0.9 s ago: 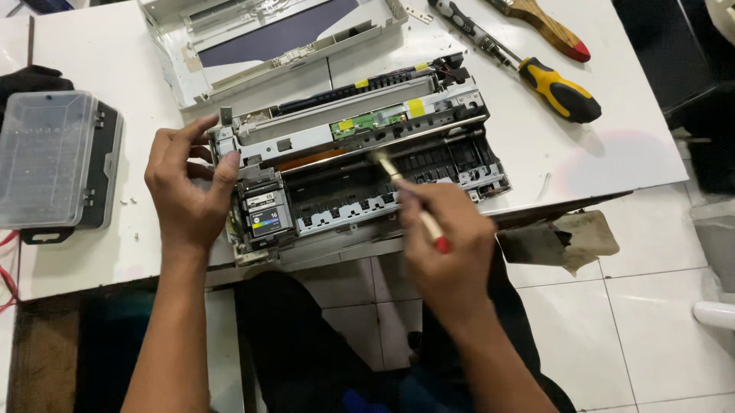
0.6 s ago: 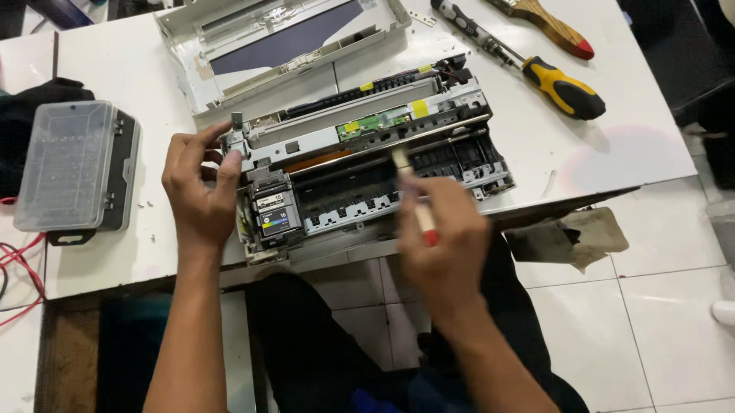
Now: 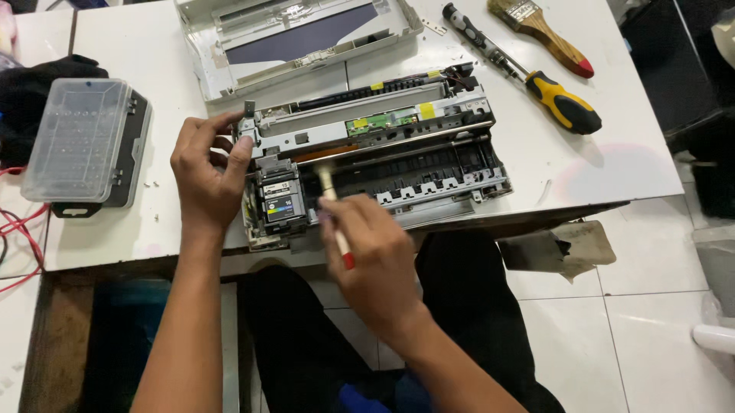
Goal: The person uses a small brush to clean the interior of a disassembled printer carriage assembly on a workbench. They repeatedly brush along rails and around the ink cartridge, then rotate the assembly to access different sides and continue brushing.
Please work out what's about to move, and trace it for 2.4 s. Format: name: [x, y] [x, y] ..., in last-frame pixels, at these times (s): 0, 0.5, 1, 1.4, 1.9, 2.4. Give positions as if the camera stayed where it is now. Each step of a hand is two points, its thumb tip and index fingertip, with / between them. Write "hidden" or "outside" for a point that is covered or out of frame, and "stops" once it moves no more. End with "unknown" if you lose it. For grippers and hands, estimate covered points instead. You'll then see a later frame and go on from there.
small brush with red-tipped handle: [335, 218] [501, 197] [454, 186] [360, 216] [530, 122] [499, 133]
left hand: [249, 135]/[241, 113] [246, 138]/[238, 114] [223, 133]/[228, 110] [225, 133]/[232, 112] [215, 139]/[236, 123] [200, 131]/[222, 118]
right hand: [324, 219]/[318, 205] [484, 194]/[491, 185] [451, 179]/[448, 181] [355, 223]/[352, 219] [513, 122]/[512, 117] [492, 137]/[493, 156]

